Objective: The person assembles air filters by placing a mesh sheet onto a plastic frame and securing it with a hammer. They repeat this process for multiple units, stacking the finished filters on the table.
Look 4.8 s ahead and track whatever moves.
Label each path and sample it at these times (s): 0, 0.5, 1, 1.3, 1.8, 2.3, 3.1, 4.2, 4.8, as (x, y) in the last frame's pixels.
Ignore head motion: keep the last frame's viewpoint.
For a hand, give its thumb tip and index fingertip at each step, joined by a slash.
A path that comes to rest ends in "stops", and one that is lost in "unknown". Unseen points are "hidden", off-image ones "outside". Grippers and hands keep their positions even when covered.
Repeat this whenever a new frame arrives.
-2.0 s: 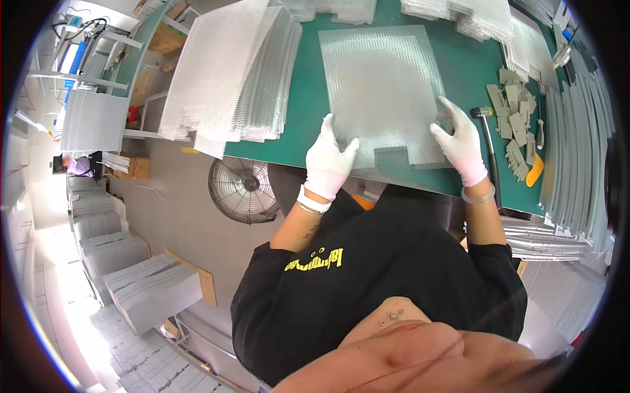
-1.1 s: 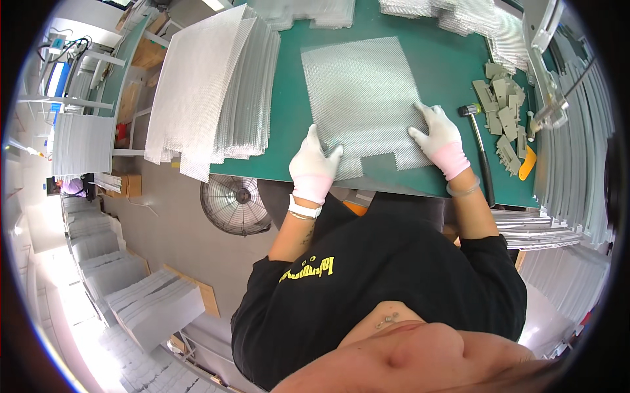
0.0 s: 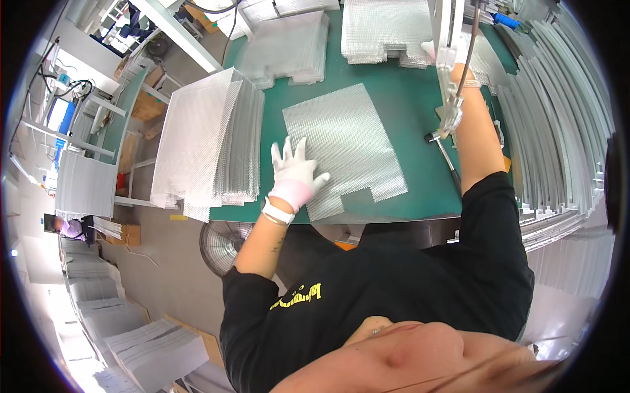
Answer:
coarse metal mesh sheet: (392, 25) (399, 20) (338, 121) (338, 144) (340, 150) (339, 149) (339, 149) (339, 149) hidden
fine metal mesh sheet: hidden hidden hidden hidden hidden hidden (283, 50) (295, 104) (339, 147)
left hand: (324, 177)/(312, 168) (329, 20)/(320, 18) (318, 188)/(279, 168) (327, 195)/(292, 175) (329, 199)/(298, 180) (325, 198)/(300, 171) (297, 189)/(288, 163) (286, 169)/(263, 148) (327, 195)/(303, 170)
right hand: (423, 40)/(437, 36) outside (399, 164)/(396, 132) (396, 165)/(391, 139) (394, 172)/(392, 147) (384, 154)/(379, 135) outside (366, 132)/(366, 93) (391, 165)/(391, 141)

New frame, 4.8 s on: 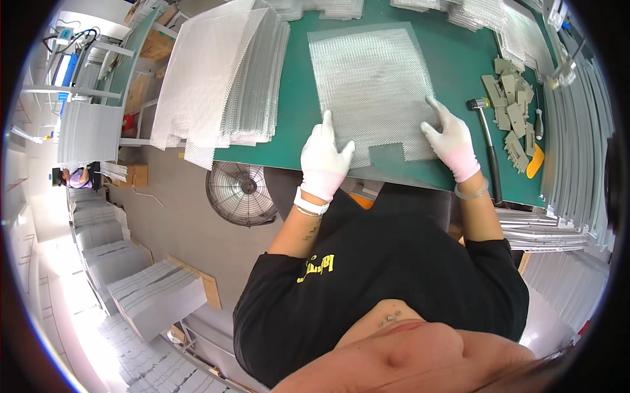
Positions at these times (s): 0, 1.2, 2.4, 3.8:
left hand: (352, 145)/(327, 113) (345, 147)/(325, 112) (396, 128)/(398, 95) (353, 130)/(326, 96)
right hand: (427, 124)/(430, 97) (450, 87)/(452, 79) (498, 49)/(537, 42) (431, 124)/(435, 105)

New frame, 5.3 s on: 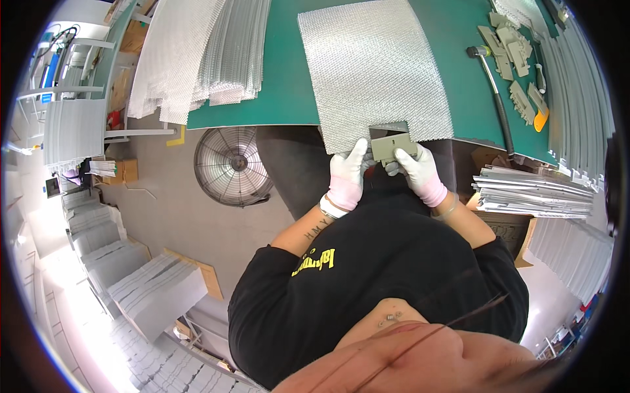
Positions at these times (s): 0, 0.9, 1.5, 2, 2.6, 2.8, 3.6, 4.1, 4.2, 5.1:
fine metal mesh sheet: (374, 71) (371, 73) (387, 79) (394, 107) (383, 44) (383, 44) (383, 44) (383, 57) (395, 69) (372, 21)
gray plastic latch: (393, 147) (388, 146) (420, 147) (436, 169) (390, 91) (390, 91) (390, 91) (376, 110) (379, 124) (369, 66)
aluminum frame strip: hidden hidden hidden hidden (538, 193) (470, 174) (396, 234) (436, 180) stops
left hand: (361, 140)/(371, 138) (371, 146)/(385, 144) (411, 118)/(419, 82) (426, 152)/(436, 117) (403, 198)/(415, 187) (427, 167)/(434, 144) (296, 162)/(328, 160) (393, 144)/(398, 134) (415, 130)/(431, 125) (424, 67)/(422, 60)
right hand: (396, 150)/(388, 148) (415, 137)/(408, 140) (430, 144)/(415, 141) (442, 150)/(433, 143) (473, 178)/(471, 175) (401, 212)/(400, 203) (564, 99)/(547, 97) (442, 90)/(430, 86) (445, 115)/(435, 100) (442, 121)/(442, 92)

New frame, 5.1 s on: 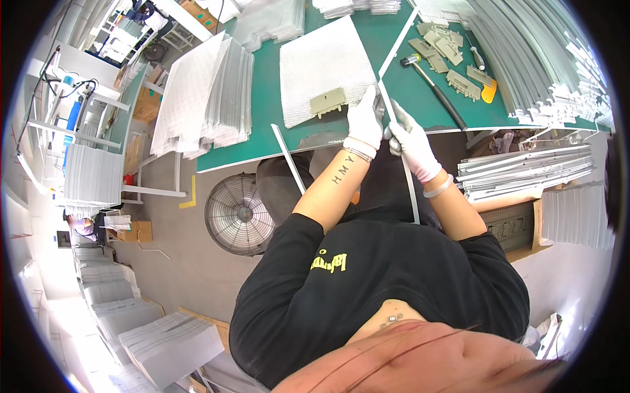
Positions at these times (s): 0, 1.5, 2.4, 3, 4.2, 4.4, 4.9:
fine metal mesh sheet: (325, 67) (320, 63) outside outside (310, 39) (328, 64) (309, 61)
gray plastic latch: (328, 101) (338, 104) (301, 23) (304, 27) (323, 92) (332, 108) (338, 109)
aluminum frame strip: (408, 177) (416, 156) (324, 121) (324, 109) (326, 105) (399, 42) (299, 83)
left hand: (370, 90)/(368, 85) (286, 126)/(282, 117) (221, 68)/(209, 60) (244, 55)/(236, 56) (271, 94)/(267, 89) (284, 104)/(279, 94) (226, 83)/(230, 80)
right hand: (392, 124)/(389, 104) (390, 87)/(381, 80) outside (374, 8)/(377, 2) (384, 34)/(378, 22) (383, 63)/(379, 50) outside

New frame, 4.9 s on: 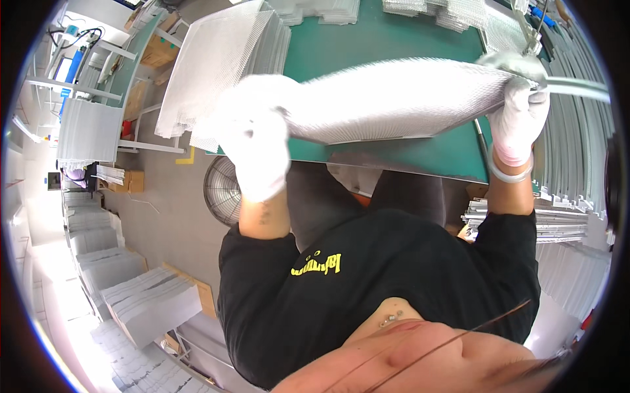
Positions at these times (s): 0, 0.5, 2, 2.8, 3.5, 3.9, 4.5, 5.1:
fine metal mesh sheet: (389, 100) (401, 224) (406, 196) (402, 213) (395, 162) (389, 98) (387, 93) (365, 92)
gray plastic latch: (388, 141) (394, 145) (379, 129) (381, 139) (380, 132) (376, 131) (383, 139) (369, 146)
aluminum frame strip: (379, 141) (457, 170) (451, 135) (455, 155) (391, 128) (391, 131) (374, 43) (334, 41)
left hand: (280, 111)/(284, 100) (374, 172)/(383, 151) (340, 218)/(363, 200) (332, 158)/(336, 147) (335, 146)/(330, 123) (298, 108)/(295, 107) (297, 85)/(292, 74) (295, 60)/(232, 53)
right hand: (519, 77)/(501, 56) (479, 257)/(495, 243) (517, 197)/(510, 189) (486, 235)/(495, 230) (533, 143)/(505, 123) (502, 68)/(536, 47) (487, 70)/(454, 33) (440, 59)/(383, 31)

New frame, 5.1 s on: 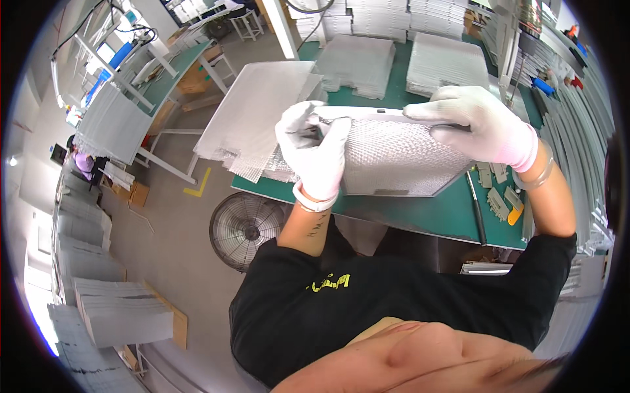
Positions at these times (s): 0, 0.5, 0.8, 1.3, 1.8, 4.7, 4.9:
fine metal mesh sheet: (394, 152) (395, 151) (394, 152) (394, 160) (397, 144) (385, 125) (383, 126)
gray plastic latch: (392, 192) (387, 193) (388, 194) (384, 194) (384, 185) (350, 112) (355, 110)
aluminum frame strip: (379, 113) (372, 105) (375, 107) (368, 114) (410, 101) (386, 98) (348, 94)
electric screwdriver with screw feeder: (520, 44) (520, 44) (520, 44) (520, 44) (520, 44) hidden (501, 101)
left hand: (347, 121)/(304, 103) (331, 119)/(315, 101) (334, 116)/(314, 96) (338, 118)/(323, 102) (331, 114)/(324, 86) (477, 157)/(476, 152) (479, 159)/(478, 153)
right hand: (446, 132)/(412, 111) (442, 124)/(410, 104) (443, 125)/(412, 106) (380, 125)/(352, 110) (491, 181)/(493, 161) unknown

